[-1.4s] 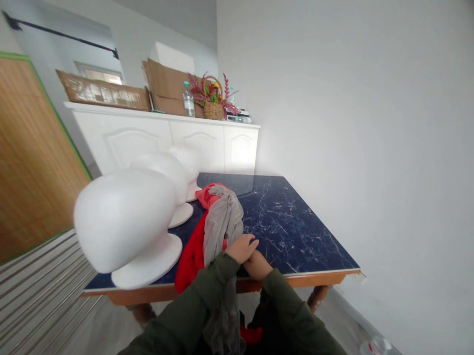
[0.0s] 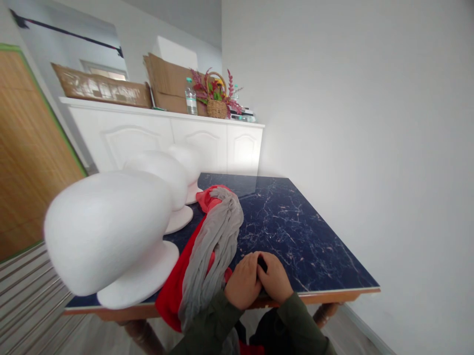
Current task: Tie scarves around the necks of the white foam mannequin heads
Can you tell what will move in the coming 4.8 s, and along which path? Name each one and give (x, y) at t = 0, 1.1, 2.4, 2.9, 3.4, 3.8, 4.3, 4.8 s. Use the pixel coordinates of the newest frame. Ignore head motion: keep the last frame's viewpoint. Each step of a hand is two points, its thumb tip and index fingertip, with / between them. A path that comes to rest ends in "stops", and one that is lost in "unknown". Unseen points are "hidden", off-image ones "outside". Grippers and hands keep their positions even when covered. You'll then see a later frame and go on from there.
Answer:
white foam mannequin head: (115, 235) (115, 235) (115, 235) (106, 238) (238, 229) (290, 223) (289, 226) (287, 226)
gray scarf: (211, 248) (211, 248) (211, 248) (211, 248) (211, 248) (211, 248) (218, 247) (201, 249)
right hand: (259, 265)/(255, 255) (259, 265)/(254, 255) (256, 269)/(252, 259) (256, 270)/(251, 260) (267, 280)/(271, 253) (280, 258)/(284, 243) (282, 283)/(291, 272) (214, 272)/(211, 268)

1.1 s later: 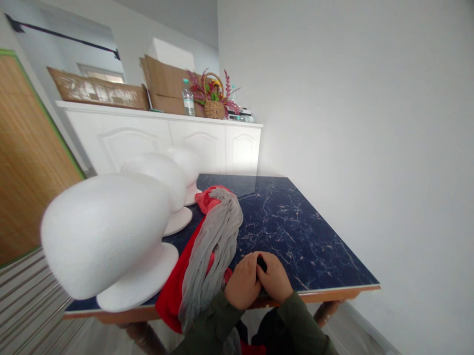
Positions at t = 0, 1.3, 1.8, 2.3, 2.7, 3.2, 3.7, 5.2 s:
white foam mannequin head: (111, 238) (111, 238) (104, 241) (235, 229) (288, 223) stops
gray scarf: (210, 250) (210, 250) (210, 250) (210, 250) (210, 250) (216, 248) (198, 251) (246, 293)
right hand: (259, 265)/(254, 255) (255, 269)/(251, 259) (255, 270)/(251, 261) (266, 280)/(270, 253) (280, 258)/(283, 243) (281, 283)/(291, 272) (214, 273)/(210, 269) (290, 328)/(282, 300)

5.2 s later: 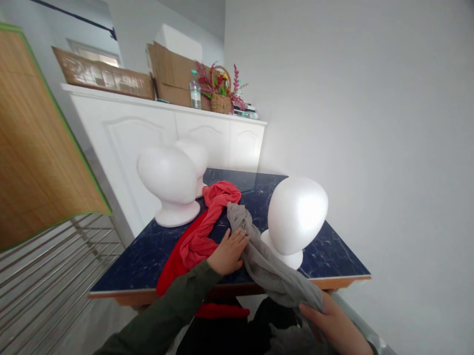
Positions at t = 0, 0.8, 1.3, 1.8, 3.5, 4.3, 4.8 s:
gray scarf: (274, 272) (334, 333) (298, 151) (312, 259) (274, 257) (267, 267) (277, 259)
right hand: (300, 306)/(291, 284) (415, 327)/(389, 303) (343, 161)/(343, 157) (307, 250)/(300, 241) (299, 249)/(295, 252) (294, 243)/(291, 239) (298, 265)/(298, 251)

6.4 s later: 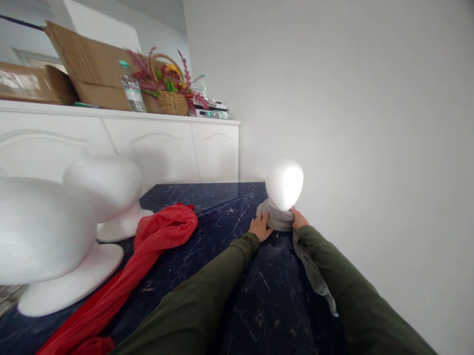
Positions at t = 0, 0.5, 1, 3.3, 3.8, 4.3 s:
white foam mannequin head: (44, 237) (44, 237) (44, 237) outside (165, 272) (155, 284)
coral pink scarf: (144, 258) (144, 258) (144, 274) (276, 294) (313, 340) outside
left hand: (273, 230)/(267, 212) (266, 278)/(261, 258) outside (42, 274)/(11, 254) (194, 295)/(186, 250) outside/(172, 328)
right hand: (294, 220)/(289, 208) (278, 292)/(269, 267) (260, 340)/(261, 314) outside/(287, 347) outside unknown

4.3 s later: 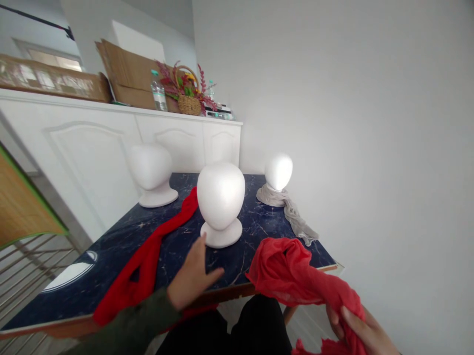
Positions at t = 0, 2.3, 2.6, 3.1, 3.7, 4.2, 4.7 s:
coral pink scarf: (302, 279) (217, 246) (215, 244) (216, 245) (212, 244) stops
left hand: (223, 272)/(213, 236) (217, 241)/(222, 237) (220, 241)/(224, 236) unknown
right hand: (342, 306)/(335, 327) (228, 239)/(228, 233) (213, 256)/(210, 242) (212, 258)/(211, 255) (229, 239)/(227, 239) (226, 237)/(225, 236) (229, 236)/(228, 234)

